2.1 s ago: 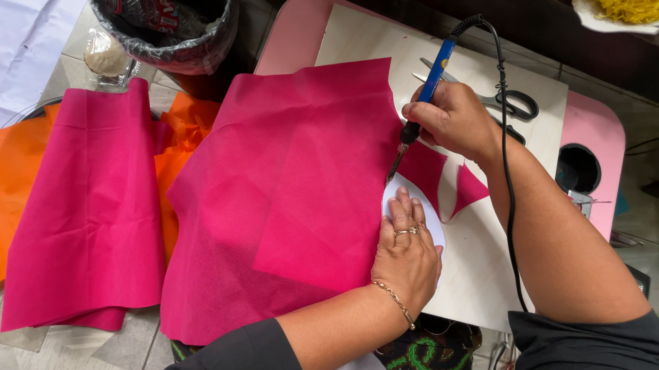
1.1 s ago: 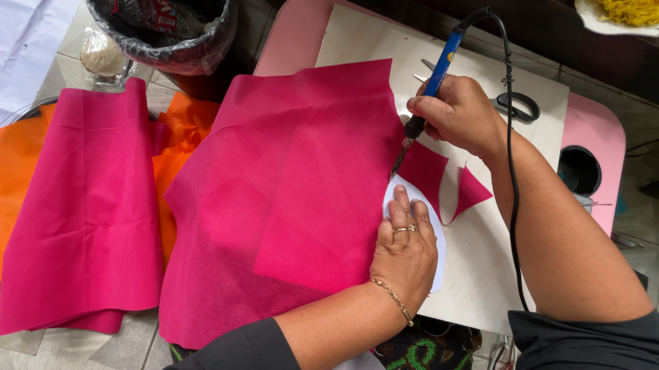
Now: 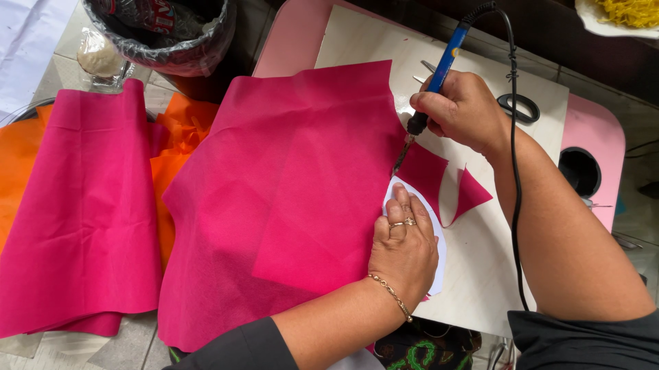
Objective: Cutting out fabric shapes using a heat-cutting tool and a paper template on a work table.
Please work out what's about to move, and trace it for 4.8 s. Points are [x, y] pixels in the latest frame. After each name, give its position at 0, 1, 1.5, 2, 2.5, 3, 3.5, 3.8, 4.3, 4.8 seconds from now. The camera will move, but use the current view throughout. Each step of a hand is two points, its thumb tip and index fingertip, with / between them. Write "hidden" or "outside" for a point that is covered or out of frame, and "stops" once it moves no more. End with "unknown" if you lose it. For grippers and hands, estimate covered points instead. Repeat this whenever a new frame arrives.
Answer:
blue heat-cutting tool: [433, 87] [435, 84] [434, 84] [437, 82] [655, 145] outside [504, 141] [490, 136] stops
left hand: [428, 230]/[410, 195] [432, 233]/[408, 190] [433, 233]/[408, 189] [432, 233]/[407, 190] [414, 223]/[405, 186] [413, 217]/[406, 181] [427, 227]/[410, 190] stops
right hand: [414, 100]/[426, 118] [416, 97]/[423, 112] [417, 98]/[427, 116] [419, 97]/[429, 116] [603, 123]/[601, 131] outside [470, 136]/[473, 139] [468, 133]/[469, 136] [464, 137]/[466, 138] [467, 138]/[468, 138]

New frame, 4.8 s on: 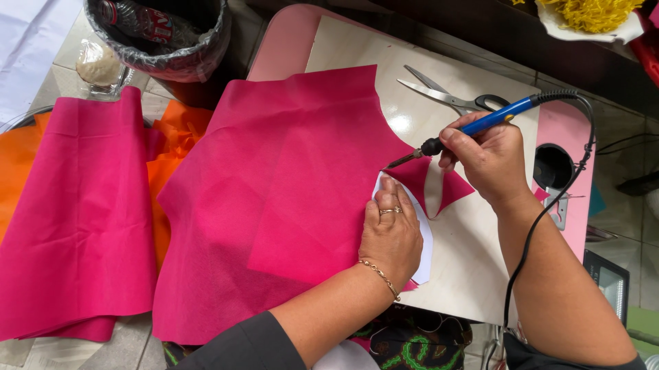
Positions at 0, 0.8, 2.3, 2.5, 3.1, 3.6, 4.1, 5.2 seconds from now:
blue heat-cutting tool: [463, 132] [468, 135] [595, 245] [595, 250] [589, 262] [610, 301] stops
white paper petal template: [416, 224] [416, 224] [410, 226] [406, 222] [406, 226] [399, 216] [398, 222] hidden
left hand: [413, 224]/[396, 186] [414, 224]/[396, 185] [389, 208]/[387, 178] [397, 216]/[386, 181] [398, 219]/[392, 184] [389, 213]/[391, 184] [349, 178]/[355, 149] [351, 178]/[356, 147]
right hand: [444, 134]/[446, 133] [447, 133]/[450, 133] [584, 233]/[574, 223] [594, 241]/[566, 233] [588, 263]/[568, 246] [402, 252]/[400, 229] [395, 251]/[392, 232] [489, 244]/[501, 239]

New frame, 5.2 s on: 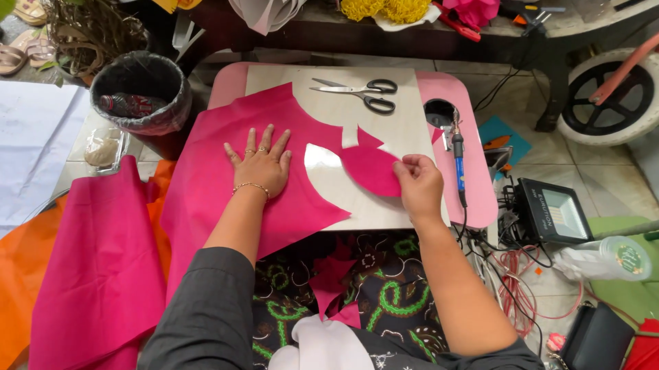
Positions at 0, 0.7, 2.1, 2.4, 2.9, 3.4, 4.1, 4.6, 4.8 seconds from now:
white paper petal template: hidden [372, 166] [397, 121] [371, 165] [408, 17] [398, 39] [325, 152] [309, 153] [317, 146]
pink fabric petal: [372, 171] [389, 149] [414, 96] [381, 141] outside outside outside outside outside
left hand: [288, 152]/[288, 134] [290, 156]/[290, 136] [297, 168]/[297, 144] [297, 169]/[298, 147] [300, 167]/[298, 144] [314, 162]/[293, 132] [333, 118]/[338, 114] [292, 134]/[288, 127] [296, 132]/[284, 126]
right hand: [396, 164]/[405, 160] [411, 162]/[411, 163] [437, 112]/[444, 106] [395, 150]/[400, 149] outside outside outside outside [382, 47]/[385, 37]

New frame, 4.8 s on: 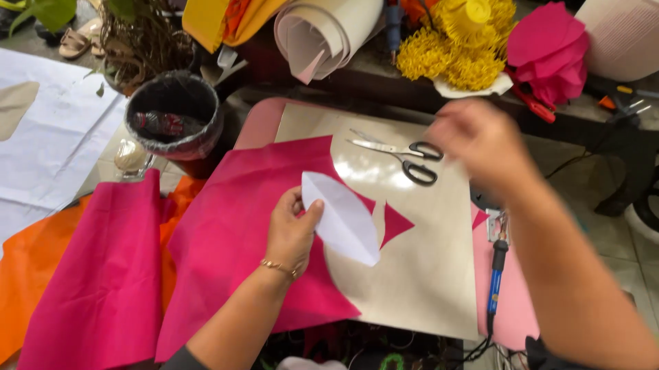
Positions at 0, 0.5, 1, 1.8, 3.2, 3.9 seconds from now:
white paper petal template: [341, 218] [400, 207] [327, 209] stops
pink fabric sheet with cutouts: [263, 238] [264, 244] [258, 264] [260, 255] stops
left hand: [320, 200]/[309, 187] [321, 253]/[316, 219] [315, 222]/[313, 202] [339, 228]/[341, 198] [342, 224]/[333, 188] [345, 224]/[333, 186]
right hand: [435, 130]/[441, 116] [402, 231]/[439, 200] [337, 221]/[339, 211] [362, 245]/[365, 233] [366, 246]/[350, 234] [361, 249]/[360, 231]

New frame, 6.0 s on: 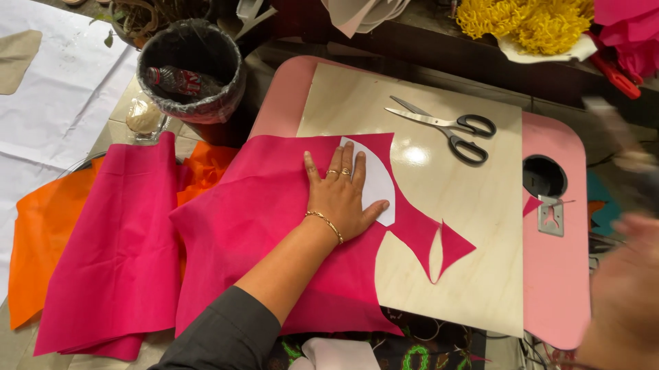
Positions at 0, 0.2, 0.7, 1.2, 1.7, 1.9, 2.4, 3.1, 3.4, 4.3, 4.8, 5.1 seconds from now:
blue heat-cutting tool: [633, 164] [521, 167] [419, 143] [414, 145] [412, 144] [410, 144] [410, 147] [416, 145] [417, 143] [411, 147] [413, 148] [420, 151]
right hand: [553, 184]/[583, 190] [484, 161]/[507, 152] [408, 147]/[417, 137] [403, 149]/[410, 141] [401, 149]/[407, 140] [399, 149]/[407, 140] [399, 150]/[406, 141] [406, 147]/[412, 141] [408, 147]/[415, 139] [401, 150]/[407, 140] [403, 153]/[410, 143] [409, 157]/[416, 146]

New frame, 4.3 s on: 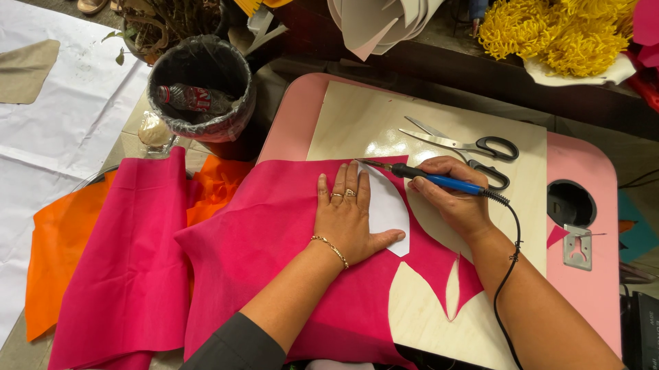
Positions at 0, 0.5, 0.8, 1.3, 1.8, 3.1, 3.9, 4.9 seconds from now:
blue heat-cutting tool: [427, 178] [429, 180] [437, 184] [446, 191] [454, 200] [462, 230] [464, 242] [457, 264]
left hand: [404, 238]/[363, 176] [404, 237]/[363, 175] [403, 237]/[364, 175] [403, 238]/[365, 174] [403, 237]/[369, 174] [405, 231]/[383, 184] [404, 231]/[385, 186] [403, 231]/[391, 190]
right hand: [416, 179]/[423, 169] [418, 183]/[426, 172] [424, 188]/[432, 176] [433, 194]/[441, 184] [440, 203]/[448, 192] [444, 225]/[453, 217] [449, 238]/[455, 230] [445, 264]/[450, 260]

